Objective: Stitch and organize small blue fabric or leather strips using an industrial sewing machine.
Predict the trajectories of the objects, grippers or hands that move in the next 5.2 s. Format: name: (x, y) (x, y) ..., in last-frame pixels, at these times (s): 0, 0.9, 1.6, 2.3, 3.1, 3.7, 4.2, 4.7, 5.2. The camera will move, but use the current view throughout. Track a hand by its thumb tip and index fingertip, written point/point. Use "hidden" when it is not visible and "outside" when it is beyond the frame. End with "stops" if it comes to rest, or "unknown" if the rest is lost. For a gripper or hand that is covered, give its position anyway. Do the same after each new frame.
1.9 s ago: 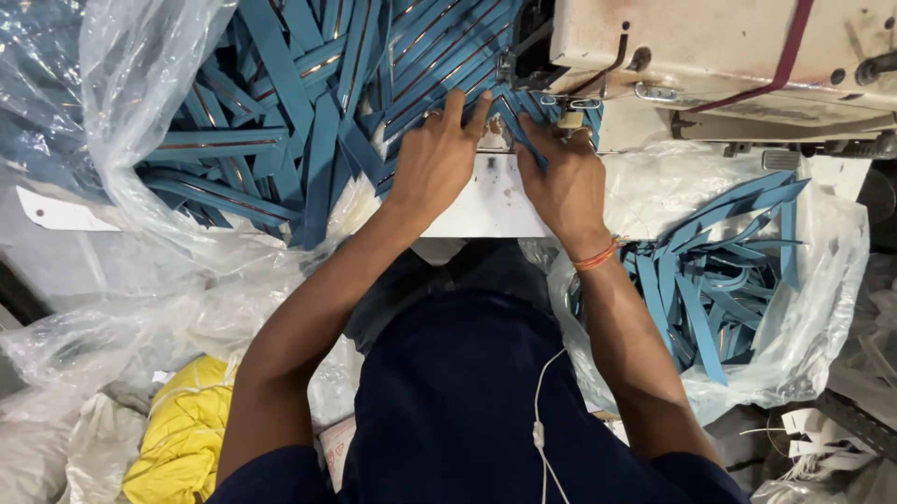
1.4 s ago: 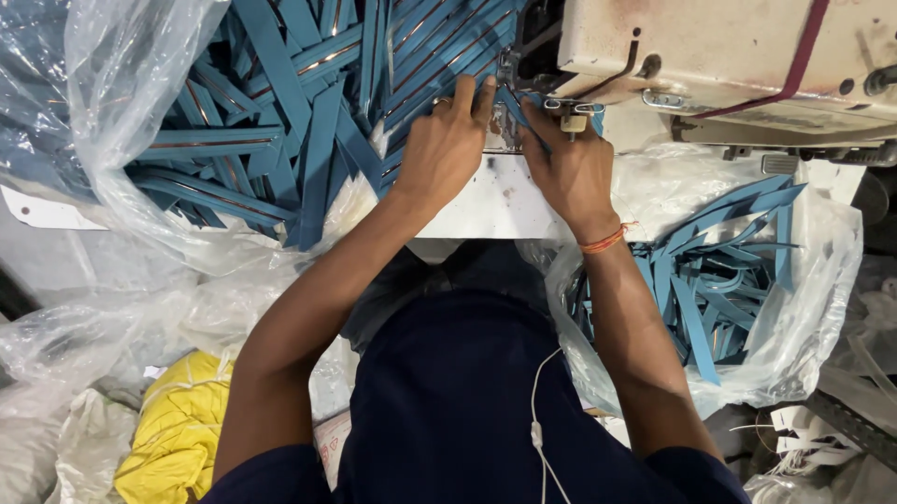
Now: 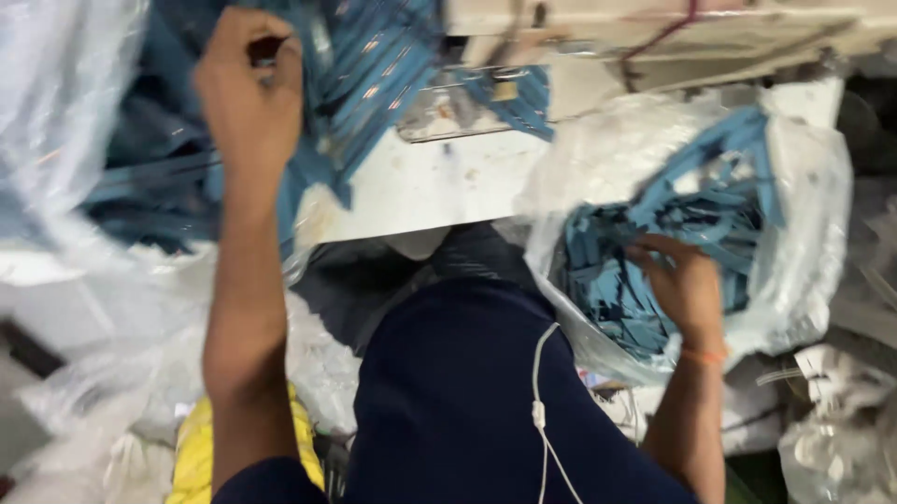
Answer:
blue strip: (311, 56) (406, 122) (366, 129) (367, 105) (372, 139) stops
blue strip: (673, 189) (470, 135) (455, 105) (464, 84) (483, 103) (479, 92) (491, 99) (494, 143) (494, 143)
left hand: (293, 54)/(282, 43) (397, 146)/(405, 97) (407, 134)/(420, 87) (409, 107)/(418, 55) (440, 137)/(441, 120) (444, 173)/(445, 163) (389, 106)/(393, 104) unknown
right hand: (635, 251)/(641, 241) (472, 151)/(470, 124) (460, 125)/(456, 98) (463, 98)/(456, 80) (474, 148)/(466, 144) (457, 141)/(436, 112) (440, 135)/(429, 99) (615, 214)/(619, 205) (643, 258)/(658, 247)

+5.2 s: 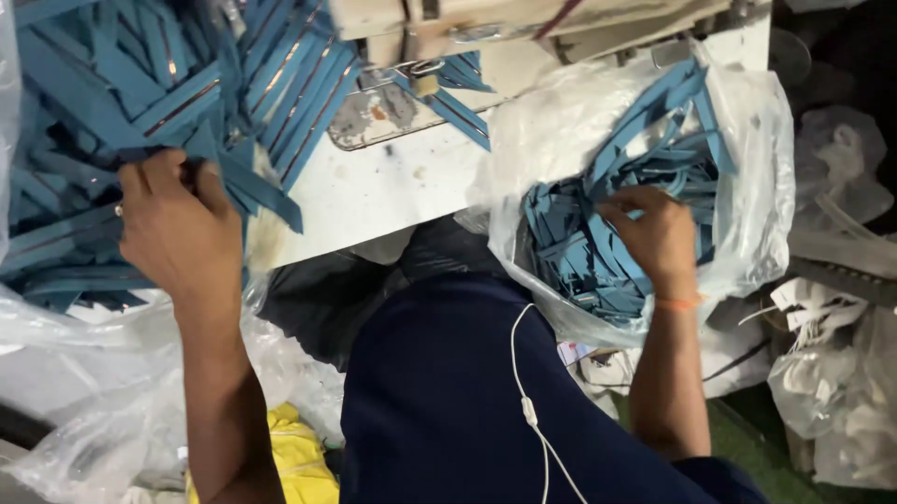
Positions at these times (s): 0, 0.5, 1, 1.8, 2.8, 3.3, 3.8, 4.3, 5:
blue strip: (199, 147) (211, 179) (304, 158) (302, 135) (341, 93) (341, 93) hidden hidden hidden
blue strip: (624, 147) (585, 191) (375, 120) (357, 89) (403, 109) (403, 109) hidden hidden hidden
blue strip: hidden hidden hidden hidden hidden (232, 128) (308, 148) (306, 141) (307, 106)
blue strip: hidden hidden (553, 107) (553, 107) (553, 107) (531, 116) (394, 109) (383, 96) (396, 77)
left hand: (208, 179)/(186, 169) (220, 199)/(191, 192) (343, 144)/(347, 95) (351, 128)/(347, 74) (300, 91)/(290, 68) (232, 132)/(228, 119) (374, 118)/(353, 90) (357, 115)/(351, 72) (354, 102)/(345, 52)
right hand: (602, 208)/(614, 195) (585, 198)/(586, 182) (411, 130)/(409, 101) (395, 114)/(391, 85) (487, 99)/(495, 71) (552, 121)/(552, 107) (411, 125)/(403, 92) (396, 112)/(389, 85) (392, 92)/(392, 89)

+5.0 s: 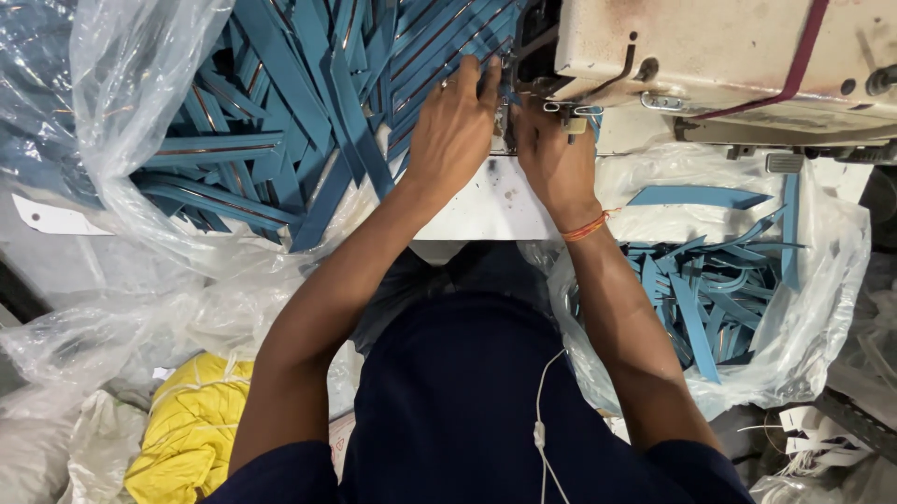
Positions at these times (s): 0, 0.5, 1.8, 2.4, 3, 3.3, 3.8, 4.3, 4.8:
blue strip: (432, 95) (458, 121) hidden hidden hidden hidden hidden hidden hidden
blue strip: (533, 101) (563, 142) hidden hidden hidden hidden hidden hidden hidden
blue strip: (698, 197) (698, 197) (522, 118) (524, 100) (560, 143) (560, 143) hidden hidden hidden
blue strip: hidden hidden (414, 138) (415, 125) (443, 133) (443, 133) hidden hidden hidden
blue strip: hidden hidden hidden hidden (293, 55) (326, 61) (415, 136) (411, 129) (411, 121)
blue strip: hidden hidden hidden hidden hidden (652, 282) (558, 160) (514, 116) (512, 102)
left hand: (475, 107)/(488, 59) (422, 104)/(386, 75) (462, 131)/(482, 80) (468, 111)/(481, 62) (329, 94)/(286, 63) (330, 98)/(318, 75) (460, 135)/(479, 92) (459, 128)/(475, 81) (462, 111)/(475, 66)
right hand: (520, 112)/(521, 109) (629, 183)/(640, 159) (514, 135)/(520, 108) (517, 110)/(517, 97) (642, 265)/(658, 259) (640, 298)/(659, 288) (586, 182)/(574, 155) (513, 129)/(518, 100) (516, 114)/(518, 87)

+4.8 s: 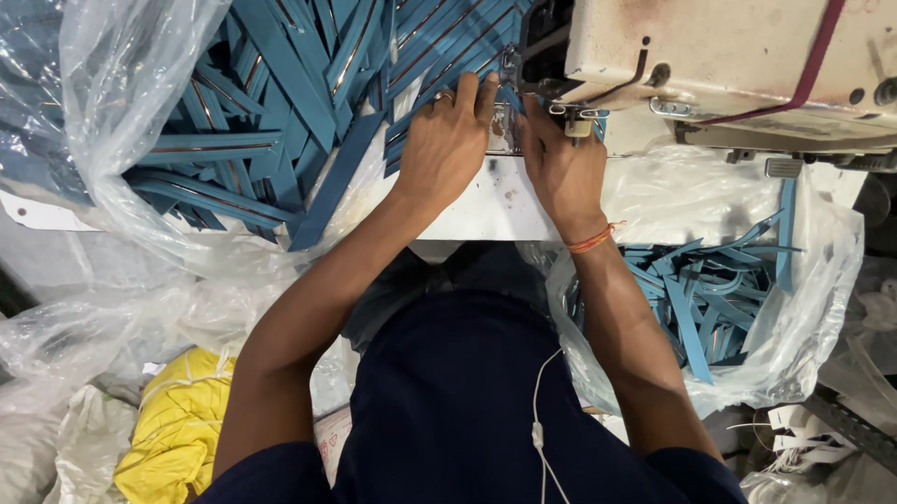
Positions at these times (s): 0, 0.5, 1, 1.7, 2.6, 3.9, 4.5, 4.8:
blue strip: (418, 126) (425, 86) (440, 126) hidden hidden hidden hidden hidden
blue strip: (521, 109) (537, 97) (565, 153) hidden hidden hidden hidden hidden
blue strip: (336, 182) (336, 182) (378, 152) (414, 152) (418, 137) (441, 132) hidden hidden
blue strip: hidden hidden (671, 286) (544, 138) (551, 128) (568, 151) hidden hidden
blue strip: hidden hidden hidden hidden hidden (318, 123) (390, 161) (415, 146)
blue strip: hidden hidden hidden hidden hidden (664, 301) (533, 142) (527, 135)
left hand: (470, 117)/(485, 72) (467, 101)/(476, 57) (355, 163)/(333, 147) (471, 135)/(488, 97) (482, 121)/(483, 76) (289, 124)/(302, 113) (468, 151)/(485, 120) (464, 140)/(485, 95)
right hand: (525, 122)/(528, 96) (535, 112)/(543, 97) (658, 276)/(679, 273) (523, 138)/(536, 116) (514, 107)/(522, 96) (664, 316)/(687, 305) (533, 168)/(540, 140) (526, 154)/(529, 126)

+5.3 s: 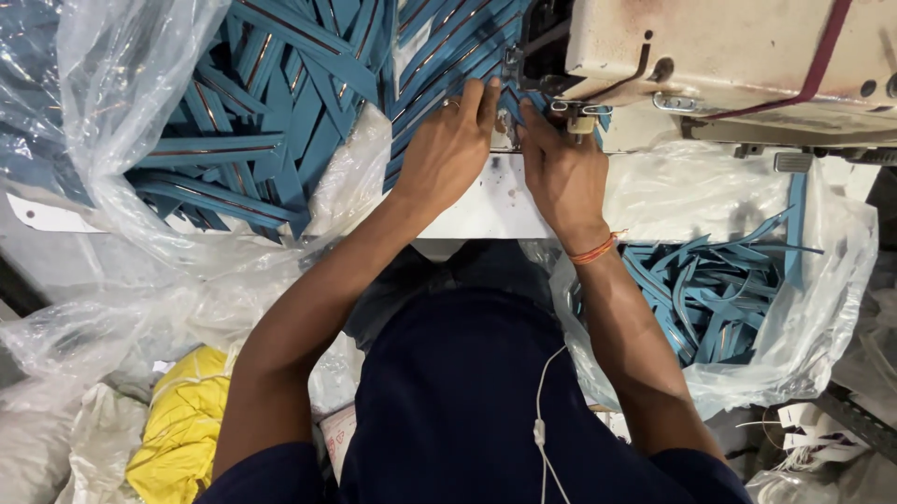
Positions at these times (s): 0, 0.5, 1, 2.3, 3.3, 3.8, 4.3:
blue strip: (421, 129) (425, 97) (435, 116) hidden hidden hidden hidden
blue strip: (524, 115) (535, 95) (553, 132) hidden hidden hidden hidden
blue strip: hidden hidden (325, 34) (413, 150) (425, 91) (438, 121) (438, 121)
blue strip: hidden hidden hidden (522, 125) (541, 83) (562, 133) (562, 133)
left hand: (474, 122)/(486, 77) (476, 97)/(487, 50) (345, 88)/(342, 40) (469, 132)/(483, 90) (473, 92)/(489, 40) (345, 89)/(313, 54) (400, 14)/(380, 3)
right hand: (526, 132)/(525, 103) (526, 110)/(526, 96) (645, 245)/(660, 235) (519, 141)/(522, 106) (529, 92)/(537, 80) (665, 263)/(691, 259) (691, 262)/(711, 263)

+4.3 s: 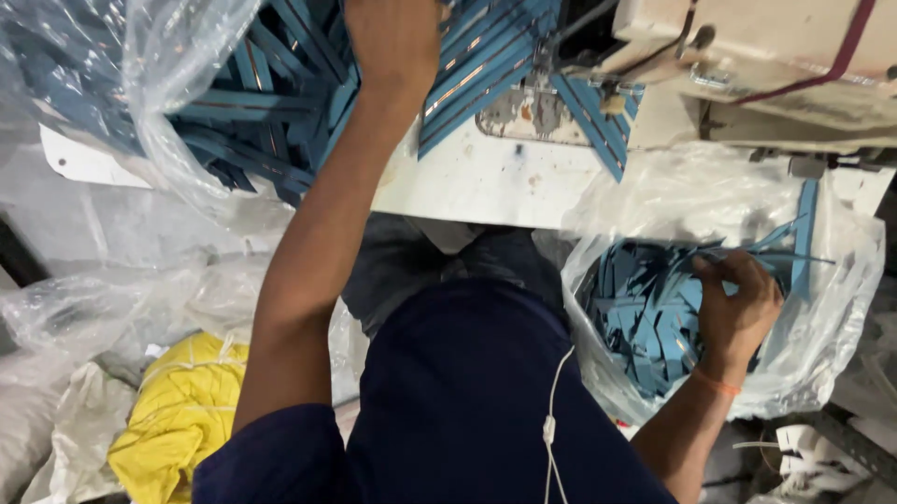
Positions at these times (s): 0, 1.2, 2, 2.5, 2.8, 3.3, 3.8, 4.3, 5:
blue strip: hidden (433, 125) (442, 110) (449, 80) (458, 107) (458, 107) hidden hidden hidden
blue strip: (708, 266) (552, 116) (560, 108) (559, 102) (579, 131) (579, 131) hidden hidden hidden
blue strip: hidden hidden hidden hidden (327, 45) (394, 88) (449, 117) (444, 124) (446, 116)
blue strip: hidden hidden hidden hidden hidden (698, 265) (581, 180) (547, 124) (555, 113)
left hand: (438, 13)/(421, 1) (505, 101)/(507, 91) (503, 83)/(503, 69) (517, 63)/(503, 39) (382, 94)/(363, 61) (399, 109)/(401, 93) (506, 115)/(511, 97) (499, 124)/(509, 83) (494, 112)/(513, 62)
right hand: (702, 267)/(722, 269) (545, 128)/(541, 107) (548, 113)/(539, 89) (548, 94)/(550, 83) (665, 255)/(676, 246) (669, 289)/(676, 276) (609, 207)/(614, 173) (555, 146)/(558, 120) (555, 129)/(557, 105)

